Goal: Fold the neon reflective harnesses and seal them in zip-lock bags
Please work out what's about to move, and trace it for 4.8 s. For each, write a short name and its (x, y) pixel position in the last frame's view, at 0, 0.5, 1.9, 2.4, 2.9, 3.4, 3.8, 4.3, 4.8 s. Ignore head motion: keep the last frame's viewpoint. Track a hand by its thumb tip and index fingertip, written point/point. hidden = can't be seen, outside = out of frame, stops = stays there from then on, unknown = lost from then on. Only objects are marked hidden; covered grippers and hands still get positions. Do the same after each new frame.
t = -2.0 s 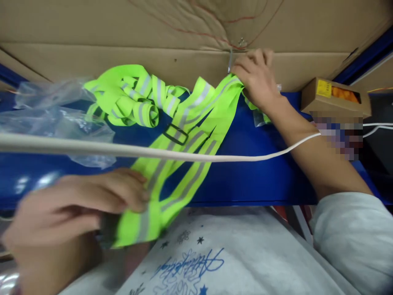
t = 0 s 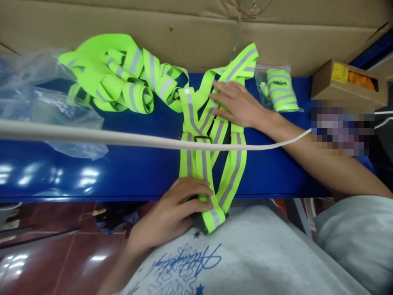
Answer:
neon reflective harness with black buckle: (212, 135) (218, 135) (222, 134) (218, 129) (221, 124) (221, 122) (219, 121) (218, 122) (226, 121)
left hand: (196, 203)/(214, 209) (210, 203)/(228, 206) (203, 194)/(227, 175) (214, 218)/(241, 168) (228, 174)/(249, 166) (231, 168)/(253, 161) (229, 162)/(250, 157) (228, 158)/(249, 155) (236, 162)/(253, 160)
right hand: (214, 112)/(207, 97) (220, 155)/(203, 133) (247, 209)/(230, 205) (246, 202)/(234, 194) (248, 201)/(233, 195) (251, 198)/(235, 190) (244, 188)/(228, 175) (229, 202)/(229, 169) (239, 193)/(235, 182)

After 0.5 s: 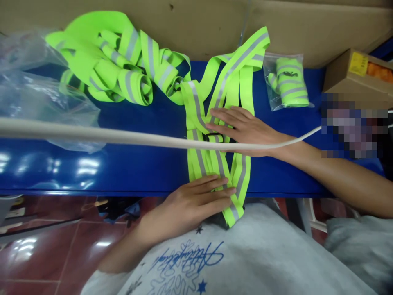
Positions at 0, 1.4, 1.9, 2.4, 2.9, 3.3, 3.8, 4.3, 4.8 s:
neon reflective harness with black buckle: (221, 129) (225, 129) (221, 123) (225, 117) (226, 116) (223, 115) (222, 115) (231, 115) (231, 115)
left hand: (212, 200)/(230, 203) (203, 190)/(230, 172) (215, 215)/(245, 166) (231, 171)/(253, 163) (234, 165)/(257, 159) (232, 158)/(255, 154) (230, 154)/(253, 151) (239, 159)/(257, 158) (238, 146)/(258, 145)
right hand: (222, 151)/(205, 127) (249, 208)/(231, 203) (248, 200)/(236, 191) (250, 199)/(235, 192) (254, 197)/(238, 188) (247, 186)/(231, 173) (231, 200)/(232, 166) (242, 192)/(238, 180) (245, 180)/(237, 166)

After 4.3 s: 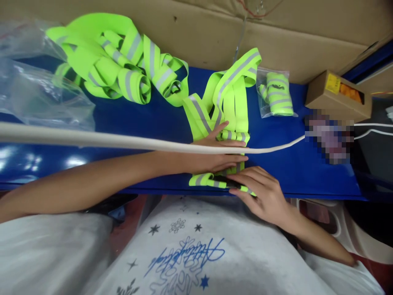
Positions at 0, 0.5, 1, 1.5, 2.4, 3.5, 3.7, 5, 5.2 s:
neon reflective harness with black buckle: (224, 119) (224, 118) (222, 130) (224, 131) (226, 135) (224, 124) (220, 123) (231, 138) (231, 139)
left hand: (231, 160)/(248, 160) (230, 148)/(248, 147) (199, 184)/(202, 173) (205, 182)/(213, 173) (219, 199)/(217, 173) (218, 150)/(218, 141) (214, 149)/(214, 145) (200, 155)/(214, 150) (214, 148)/(218, 147)
right hand: (232, 191)/(229, 180) (235, 179)/(228, 167) (234, 184)/(227, 171) (237, 188)/(226, 172) (231, 194)/(228, 175) (225, 145)/(220, 145) (226, 144)/(220, 142) (230, 183)/(228, 165) (231, 183)/(228, 166)

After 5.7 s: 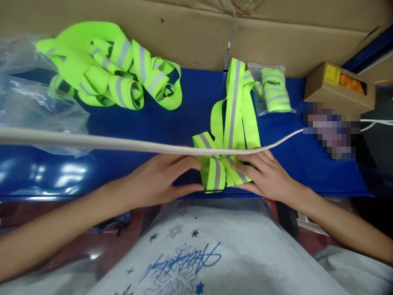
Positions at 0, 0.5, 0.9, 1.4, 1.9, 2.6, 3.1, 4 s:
neon reflective harness with black buckle: (230, 141) (233, 144) (239, 146) (233, 137) (236, 135) (232, 124) (230, 122) (224, 126)
left hand: (202, 183)/(204, 170) (220, 201)/(219, 179) (218, 201)/(218, 187) (230, 168)/(255, 161) (236, 156)/(251, 148) (221, 154)/(245, 148) (233, 155)/(250, 142) (198, 102)/(204, 100)
right hand: (234, 185)/(232, 168) (230, 199)/(225, 178) (229, 201)/(215, 199) (233, 199)/(222, 195) (233, 188)/(225, 183) (235, 160)/(226, 153) (238, 159)/(223, 148) (244, 166)/(235, 157)

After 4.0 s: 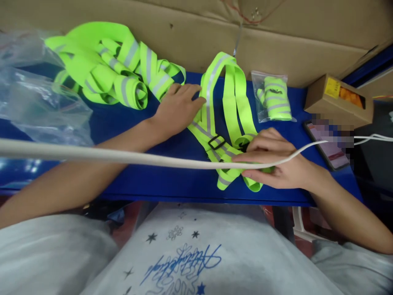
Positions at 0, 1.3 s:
left hand: (202, 106)/(207, 104) (216, 146)/(220, 148)
right hand: (243, 172)/(235, 162) (255, 170)/(253, 128)

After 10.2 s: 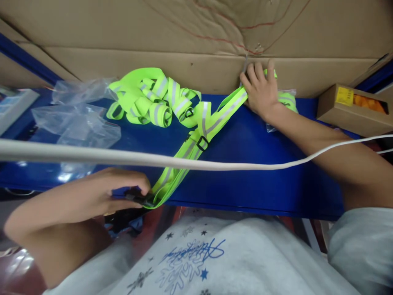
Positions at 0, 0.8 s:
neon reflective harness with black buckle: (196, 142) (205, 149)
left hand: (143, 194)/(146, 198) (165, 216)/(166, 224)
right hand: (242, 89)/(239, 75) (241, 118)/(233, 88)

